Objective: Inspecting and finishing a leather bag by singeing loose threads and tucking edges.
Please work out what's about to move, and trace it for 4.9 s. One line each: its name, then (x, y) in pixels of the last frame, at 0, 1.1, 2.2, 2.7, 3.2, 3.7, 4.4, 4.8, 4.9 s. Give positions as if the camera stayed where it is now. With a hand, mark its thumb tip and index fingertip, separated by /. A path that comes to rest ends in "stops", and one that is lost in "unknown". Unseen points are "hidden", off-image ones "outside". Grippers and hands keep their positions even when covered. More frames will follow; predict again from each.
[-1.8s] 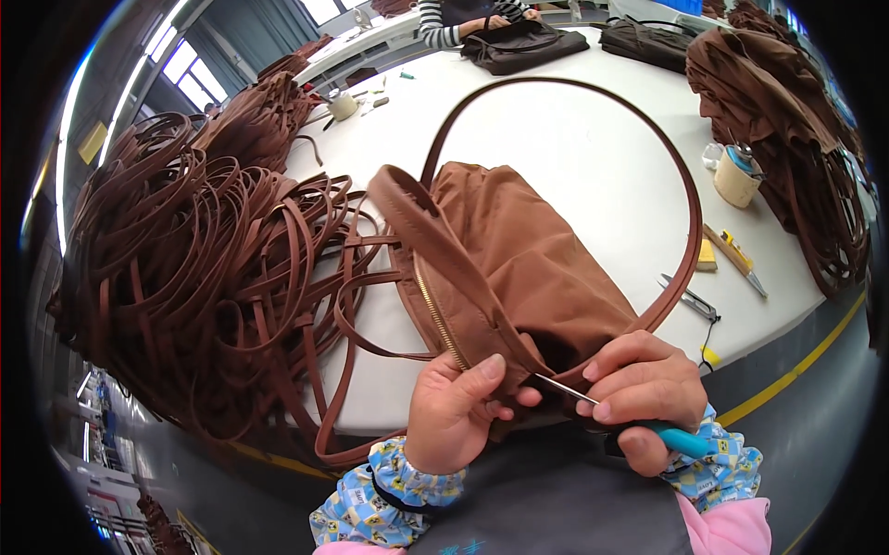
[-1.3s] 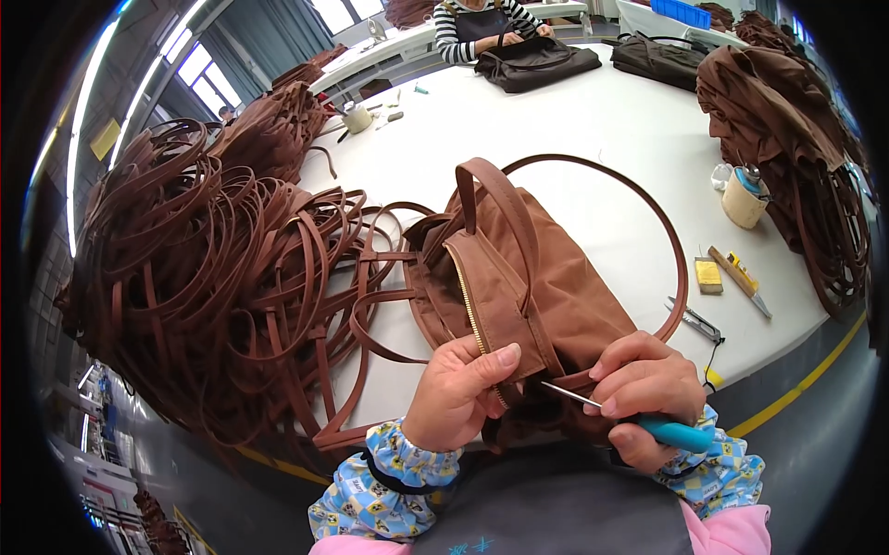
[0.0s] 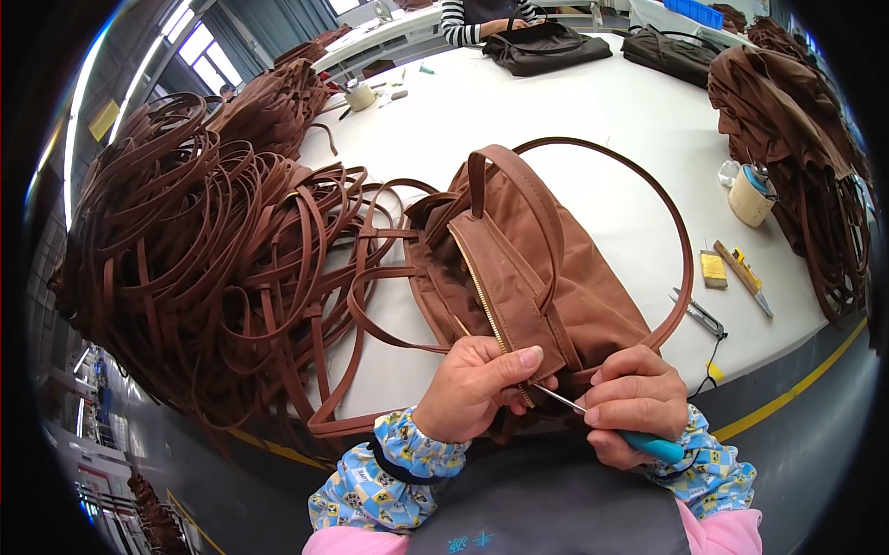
brown leather bag with straps: (539, 284) (543, 289) (549, 296) (553, 291) (524, 264) (541, 293) (535, 304) (523, 310) (529, 311)
awl with turquoise handle: (632, 437) (619, 462) (633, 452) (618, 453) (615, 441) (701, 469) (744, 307) (730, 287) (730, 287)
left hand: (531, 348)/(542, 371) (539, 353)/(550, 376) (519, 329)/(546, 353) (544, 349)/(553, 359) (586, 336)/(589, 358) (528, 325)/(536, 352) (480, 358)/(483, 374) (356, 355)/(367, 363) (329, 372)/(343, 373)
right hand: (581, 430)/(589, 414) (582, 426)/(591, 418) (593, 433)/(604, 416) (577, 423)/(587, 409) (588, 403)/(596, 395) (664, 442)/(685, 418) (749, 318)/(751, 286) (701, 344)/(704, 312) (682, 362)/(690, 330)

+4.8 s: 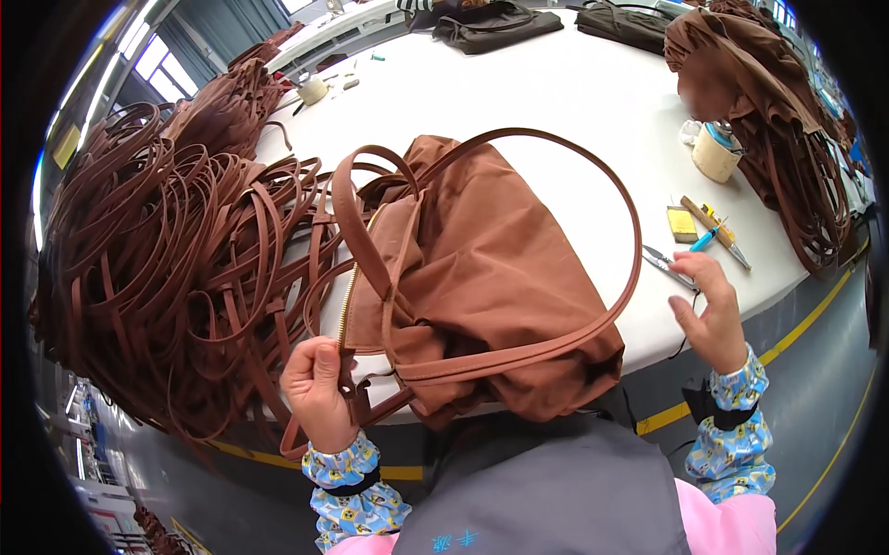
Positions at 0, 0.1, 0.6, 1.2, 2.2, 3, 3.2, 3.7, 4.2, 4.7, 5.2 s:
brown leather bag with straps: (486, 277) (492, 279) (490, 271) (516, 253) (374, 336) (474, 376) (468, 358) (461, 361) (462, 362) (457, 367) (464, 383)
left hand: (317, 343)/(331, 351) (291, 363)/(306, 364) (485, 390)/(484, 372) (390, 389)/(406, 364) (255, 412)/(259, 401) (336, 397)/(334, 386) (348, 390)/(336, 378) (332, 436)/(309, 422) (557, 383)/(565, 330) (565, 365)/(561, 314) (602, 460)/(628, 453)
right hand: (680, 300)/(679, 266) (662, 320)/(666, 285) (607, 334)/(610, 315) (698, 273)/(698, 259) (548, 204)/(554, 176) (632, 397)/(633, 392) (613, 378)/(614, 376) (616, 387)/(609, 373) (565, 245)/(565, 221) (548, 248)/(544, 228) (576, 391)/(558, 351)

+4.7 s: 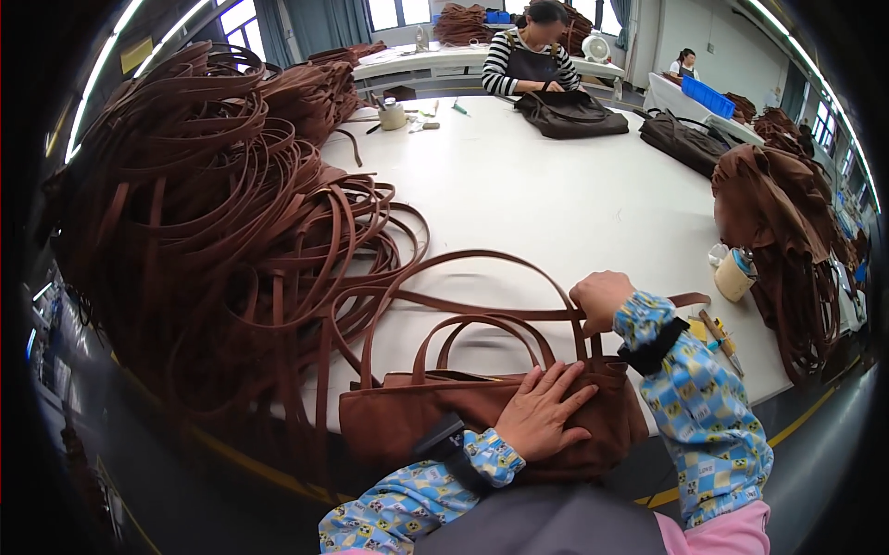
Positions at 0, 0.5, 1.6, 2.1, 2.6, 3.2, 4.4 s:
brown leather bag with straps: (486, 416) (540, 423) (529, 426) (532, 425) (536, 420) (536, 444) (561, 437)
left hand: (589, 430)/(596, 386) (637, 493)/(657, 487) (578, 466)/(572, 438) (578, 463)/(571, 432) (578, 442)/(581, 411) (611, 400)/(607, 428) (626, 380)/(618, 408)
right hand: (593, 330)/(593, 312) (611, 445)/(607, 410) (596, 464)/(609, 447) (600, 456)/(613, 440) (603, 448)/(617, 432) (622, 388)/(617, 398) (712, 351)/(715, 354)

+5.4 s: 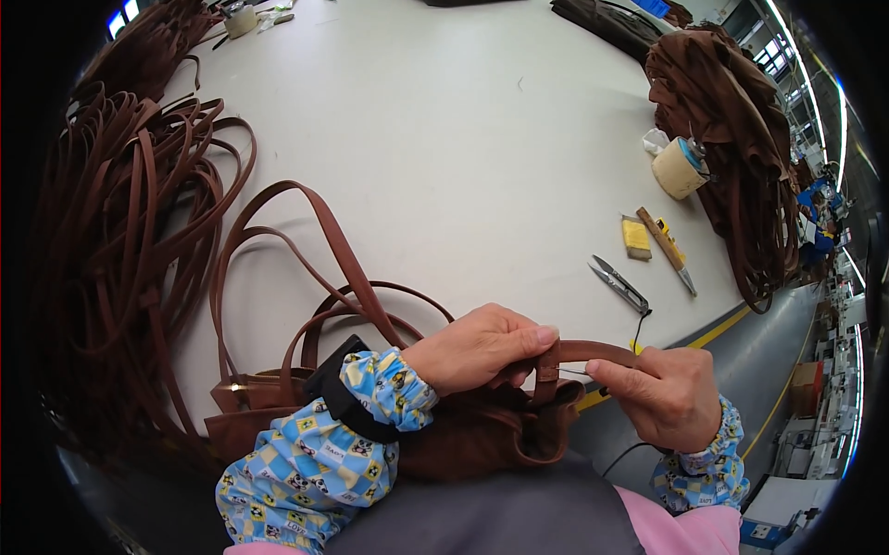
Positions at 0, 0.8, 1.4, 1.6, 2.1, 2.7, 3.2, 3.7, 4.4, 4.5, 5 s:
awl with turquoise handle: (583, 373) (580, 376) (582, 373) (579, 372) (575, 367) (572, 366) (574, 370) (567, 369) (659, 321) (669, 316) (682, 306)
left hand: (559, 327)/(541, 376) (550, 302)/(541, 374) (554, 341)/(550, 374) (551, 340)/(547, 374) (548, 334)/(544, 371) (547, 334)/(543, 365) (549, 337)/(546, 368) (549, 337)/(548, 366) (545, 341)/(542, 367) (545, 340)/(545, 363) (538, 327)/(539, 361)
right hand: (621, 388)/(594, 365) (627, 384)/(600, 368) (623, 384)/(593, 365) (621, 383)/(590, 364) (612, 375)/(583, 359) (606, 372)/(579, 356) (598, 379)/(580, 359) (576, 377)/(568, 358) (628, 360)/(620, 335) (656, 316)/(655, 291) (622, 300)/(631, 282)

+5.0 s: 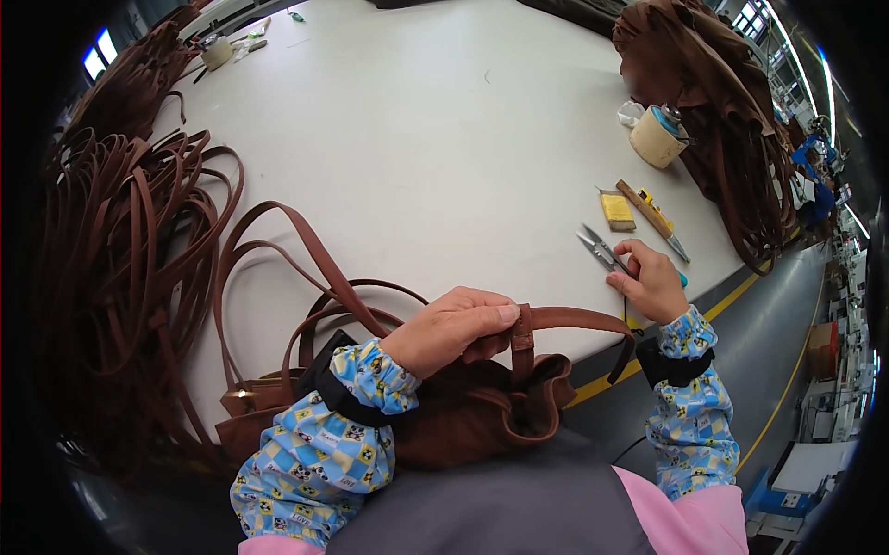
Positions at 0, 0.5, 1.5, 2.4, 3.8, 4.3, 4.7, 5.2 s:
metal thread snips: (608, 254) (601, 333) (564, 338) (568, 336) (548, 319) (646, 323) (663, 284) (608, 267)
left hand: (515, 308)/(522, 343) (520, 306)/(521, 343) (523, 305)/(523, 343) (521, 306)/(527, 344) (521, 305)/(522, 345) (528, 319)/(530, 352) (529, 363)/(521, 350) (518, 337)/(507, 321)
right hand: (613, 277)/(621, 257) (597, 367)/(606, 308) (563, 347)/(574, 316) (569, 348)/(584, 319) (543, 324)/(569, 310) (617, 323)/(615, 304) (625, 277)/(636, 284) (663, 227)/(663, 216)

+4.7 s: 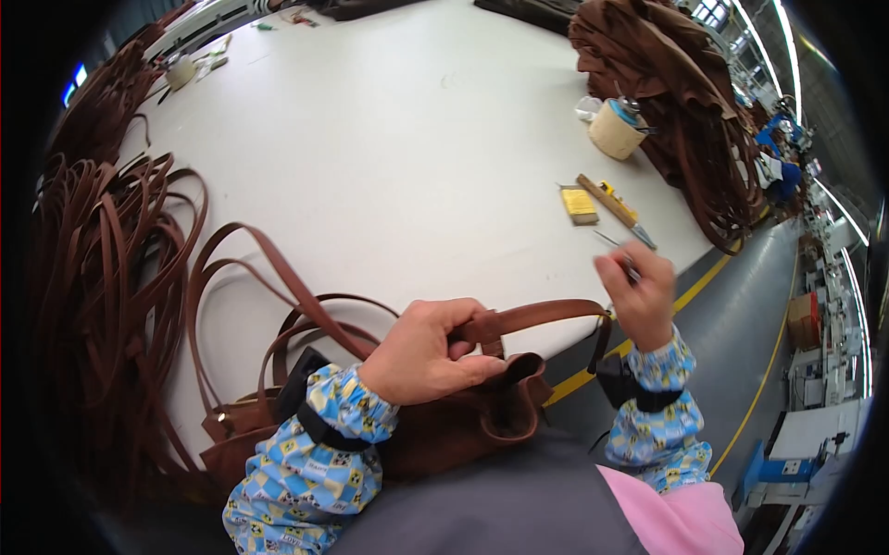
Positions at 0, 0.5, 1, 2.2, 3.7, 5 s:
metal thread snips: (628, 271) (571, 260) stops
yellow lighter: (615, 196) (615, 196) (609, 186) (489, 335) (462, 337) (477, 350)
left hand: (498, 363)/(489, 352) (485, 339)/(472, 324) (481, 350)/(472, 323) (483, 344)/(465, 318) (481, 341)/(467, 326) (480, 346)/(464, 331)
right hand: (588, 268)/(600, 274) (624, 216)/(623, 205) (617, 201)/(611, 185) (534, 361)/(522, 328) (522, 327)/(518, 347) (515, 343)/(514, 357)

